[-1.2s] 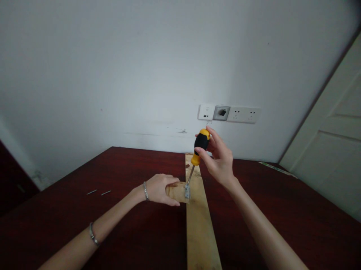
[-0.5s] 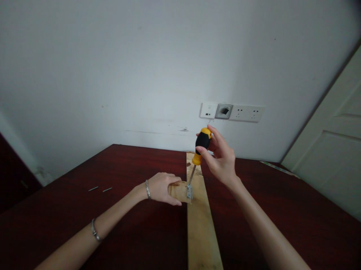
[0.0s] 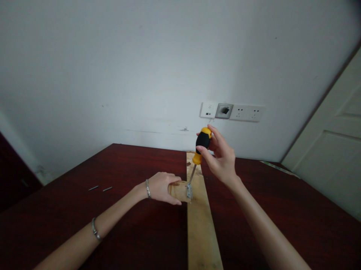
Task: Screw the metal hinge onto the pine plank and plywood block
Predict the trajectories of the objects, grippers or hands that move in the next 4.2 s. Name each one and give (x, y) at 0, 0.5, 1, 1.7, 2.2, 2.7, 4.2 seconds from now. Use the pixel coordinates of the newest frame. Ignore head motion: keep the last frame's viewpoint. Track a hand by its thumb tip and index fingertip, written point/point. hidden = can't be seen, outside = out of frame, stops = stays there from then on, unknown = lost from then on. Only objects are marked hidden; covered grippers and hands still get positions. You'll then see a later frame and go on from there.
right hand: (198, 150)/(208, 126) (198, 149)/(207, 126) (197, 150)/(207, 126) (196, 151)/(204, 128) (196, 152)/(197, 132) (197, 154)/(194, 134) (192, 153)/(194, 135)

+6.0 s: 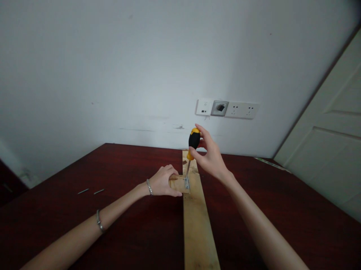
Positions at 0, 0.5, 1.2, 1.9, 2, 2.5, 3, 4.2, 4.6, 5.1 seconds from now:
yellow and black screwdriver: (191, 151) (192, 151) (189, 152) (199, 156) (199, 164) (197, 183) stops
small plywood block with metal hinge: (179, 184) (179, 181) (178, 182) (175, 177) (175, 176) (174, 175) (175, 176) stops
left hand: (181, 197)/(178, 179) (181, 195)/(177, 176) (180, 195)/(177, 177) (177, 190)/(175, 171) (176, 187)/(175, 169) (176, 187)/(175, 169) (176, 189)/(175, 171) (176, 191)/(176, 171) stops
right hand: (191, 149)/(195, 126) (191, 149)/(196, 125) (189, 150)/(194, 126) (197, 148)/(200, 130) (196, 154)/(196, 140) (191, 175)/(192, 165) (189, 172)/(192, 163) (183, 173)/(182, 173) stops

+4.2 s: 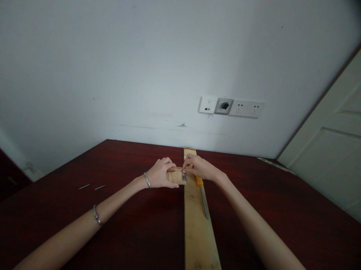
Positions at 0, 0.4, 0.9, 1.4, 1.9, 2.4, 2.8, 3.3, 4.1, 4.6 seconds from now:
right hand: (185, 171)/(183, 172) (185, 170)/(184, 172) (185, 171)/(185, 173) (187, 169)/(185, 170) (183, 173)/(182, 173) (184, 172)/(183, 173) (187, 177)/(186, 176) (188, 179)/(187, 178) (186, 178)/(186, 177) (188, 176)/(185, 175)

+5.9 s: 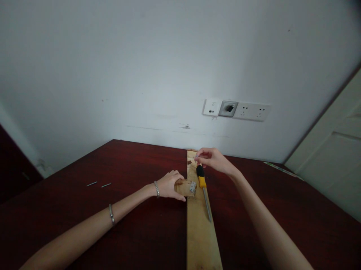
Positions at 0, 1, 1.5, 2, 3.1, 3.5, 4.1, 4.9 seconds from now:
yellow and black screwdriver: (202, 183) (202, 183) (202, 183) (202, 183) (202, 184) (201, 183) (205, 172) (205, 156)
small plywood block with metal hinge: (185, 188) (183, 191) (183, 191) (183, 191) (183, 191) (186, 191) (179, 181) (181, 183)
silver screw: (195, 159) (170, 172) (158, 166) (112, 164) (108, 166) stops
left hand: (185, 203)/(184, 183) (172, 173)/(175, 170) (166, 160)/(167, 158) (121, 157)/(119, 159) (179, 187)/(182, 168) (183, 205)/(186, 179) (178, 193)/(179, 176) (182, 196)/(181, 175)
right hand: (195, 160)/(197, 160) (173, 168)/(174, 168) (166, 164)/(168, 160) (190, 173)/(188, 161) (197, 177)/(200, 167) (197, 178)/(198, 166) (202, 164)/(205, 153) (206, 153)/(218, 133)

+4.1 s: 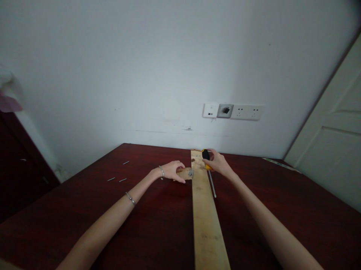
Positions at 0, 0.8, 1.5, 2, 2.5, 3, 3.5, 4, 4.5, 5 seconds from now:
yellow and black screwdriver: (208, 167) (205, 149) (204, 151) (202, 152) (200, 154) (200, 155) (198, 157) (201, 159) stops
small plywood block with metal hinge: (185, 174) (187, 174) (187, 175) (187, 176) stops
left hand: (185, 184)/(185, 171) (187, 186)/(186, 170) (189, 187)/(187, 170) stops
right hand: (204, 160)/(206, 150) (205, 146)/(214, 131) (204, 148)/(212, 131) (201, 150)/(210, 133) (200, 152)/(207, 135) (199, 153)/(206, 136) (197, 155)/(204, 133) (199, 152)/(203, 134) (201, 151)/(204, 132) (203, 150)/(204, 134)

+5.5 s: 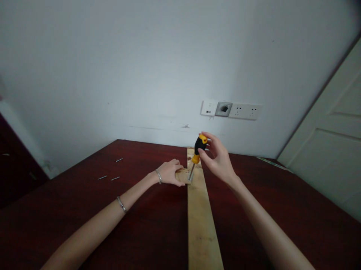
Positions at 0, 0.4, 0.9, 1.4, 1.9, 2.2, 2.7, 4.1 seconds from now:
right hand: (199, 150)/(201, 133) (196, 148)/(198, 133) (195, 144)/(194, 132) (192, 147)/(191, 135) (192, 147)/(192, 134) (196, 145)/(193, 134) stops

